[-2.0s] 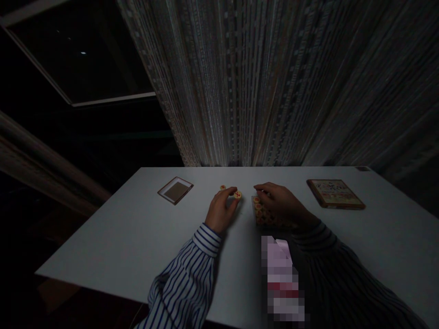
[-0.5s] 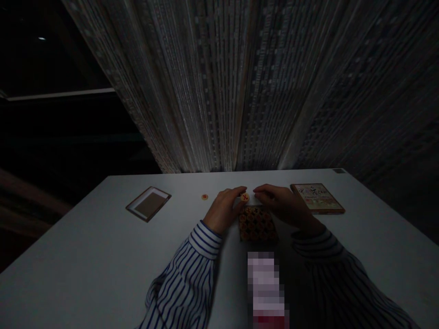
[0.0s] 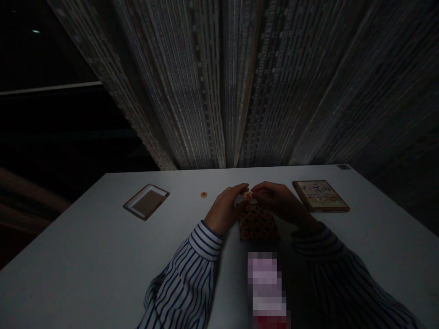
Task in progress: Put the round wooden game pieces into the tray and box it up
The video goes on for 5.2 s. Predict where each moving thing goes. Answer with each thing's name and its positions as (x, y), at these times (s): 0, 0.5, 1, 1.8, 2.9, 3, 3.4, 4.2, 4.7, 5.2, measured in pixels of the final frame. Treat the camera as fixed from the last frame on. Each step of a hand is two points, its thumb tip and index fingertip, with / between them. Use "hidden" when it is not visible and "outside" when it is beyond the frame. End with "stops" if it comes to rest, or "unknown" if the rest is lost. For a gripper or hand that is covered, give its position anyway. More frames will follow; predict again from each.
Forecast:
left hand: (247, 202)/(249, 185) (247, 197)/(248, 192) (248, 198)/(249, 195) (246, 199)/(251, 198) (242, 197)/(244, 198) stops
right hand: (252, 194)/(251, 194) (255, 194)/(253, 192) (254, 198)/(249, 195) (252, 205)/(246, 200) (261, 207)/(259, 207) stops

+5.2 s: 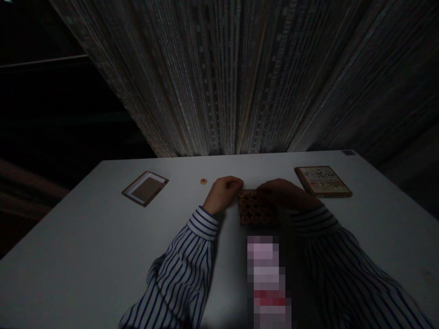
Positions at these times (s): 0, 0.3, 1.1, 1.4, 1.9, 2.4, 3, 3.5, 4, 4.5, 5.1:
round wooden game piece: (203, 181) (203, 181) hidden hidden hidden (201, 182) (203, 181) (202, 181) (205, 174) (217, 173) (244, 174)
left hand: (242, 184)/(243, 186) (241, 184)/(243, 185) (234, 177)/(234, 177) (227, 174)/(226, 175) (201, 174)/(203, 171) (201, 181)/(199, 174) (203, 182)/(203, 183) (203, 182)/(203, 181) (207, 176)/(205, 172) (219, 176)/(216, 170) (247, 179)/(244, 170)
right hand: (261, 194)/(257, 194) (262, 193)/(257, 192) (268, 177)/(262, 178) (267, 176)/(261, 177) (255, 178)/(251, 177) (233, 176)/(231, 174) (219, 182)/(219, 181) (220, 182)/(219, 179) (225, 179)/(223, 176) (243, 177)/(238, 174) (265, 177)/(258, 173)

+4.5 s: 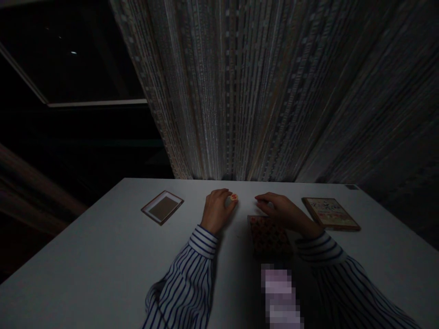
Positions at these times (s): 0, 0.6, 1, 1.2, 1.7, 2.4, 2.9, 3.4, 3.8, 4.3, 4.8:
round wooden game piece: (234, 197) (260, 201) (268, 203) (271, 205) (271, 207) stops
left hand: (236, 201)/(233, 194) (262, 206)/(259, 197) (270, 208)/(267, 200) (273, 211)/(270, 202) (273, 213)/(271, 205) (268, 207)/(270, 206) (270, 210)/(270, 209) (271, 209)/(270, 208) (270, 206)/(269, 204) (271, 207)/(271, 206) (266, 206)/(267, 205)
right hand: (258, 204)/(253, 200) (279, 205)/(271, 201) (279, 204)/(275, 204) (277, 205)/(274, 206) (275, 207)/(273, 207) (276, 208)/(272, 209) (276, 210)/(269, 211) (277, 209)/(269, 209) (273, 214)/(268, 206) stops

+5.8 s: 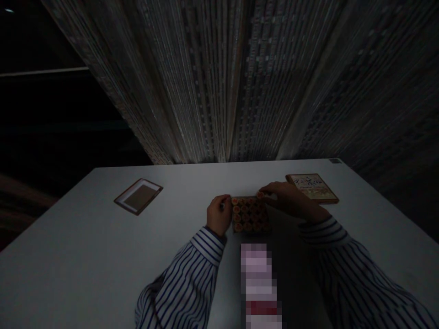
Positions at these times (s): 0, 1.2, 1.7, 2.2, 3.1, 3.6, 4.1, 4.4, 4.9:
right hand: (263, 198)/(259, 194) (263, 201)/(259, 199) (263, 200)/(259, 200) (263, 200)/(258, 200) (270, 216)/(266, 211) (267, 218)/(263, 213) stops

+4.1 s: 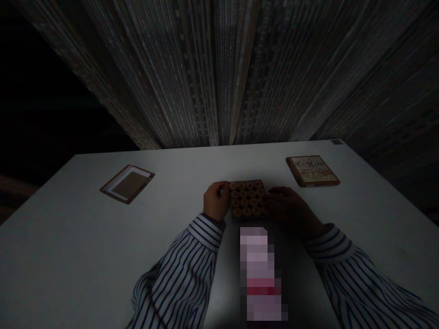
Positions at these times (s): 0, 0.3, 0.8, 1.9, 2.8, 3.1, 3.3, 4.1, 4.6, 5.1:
right hand: (267, 203)/(263, 199) (267, 203)/(264, 198) (267, 202)/(263, 199) (267, 202)/(264, 201) (266, 194)/(262, 190) (267, 196)/(264, 192) (270, 206)/(267, 201) (266, 211)/(262, 206) (263, 210)/(259, 203) (261, 209)/(254, 199)

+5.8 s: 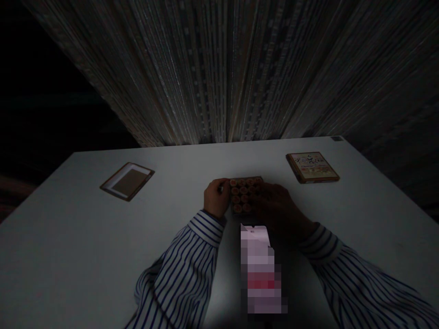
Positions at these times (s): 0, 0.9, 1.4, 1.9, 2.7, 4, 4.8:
clear square tray of wooden game pieces: (248, 196) (248, 196) (248, 195) (244, 194) (237, 192) stops
left hand: (227, 183)/(229, 181) (231, 198)/(230, 188) (234, 215)/(233, 199) (229, 214)/(229, 200) (222, 213)/(223, 199) (208, 211)/(211, 209) (135, 217)/(141, 208)
right hand: (254, 208)/(249, 199) (273, 206)/(267, 190) (268, 211)/(259, 194) (263, 208)/(255, 193) (255, 207)/(248, 193) (269, 193)/(263, 190) (203, 178)/(203, 182)

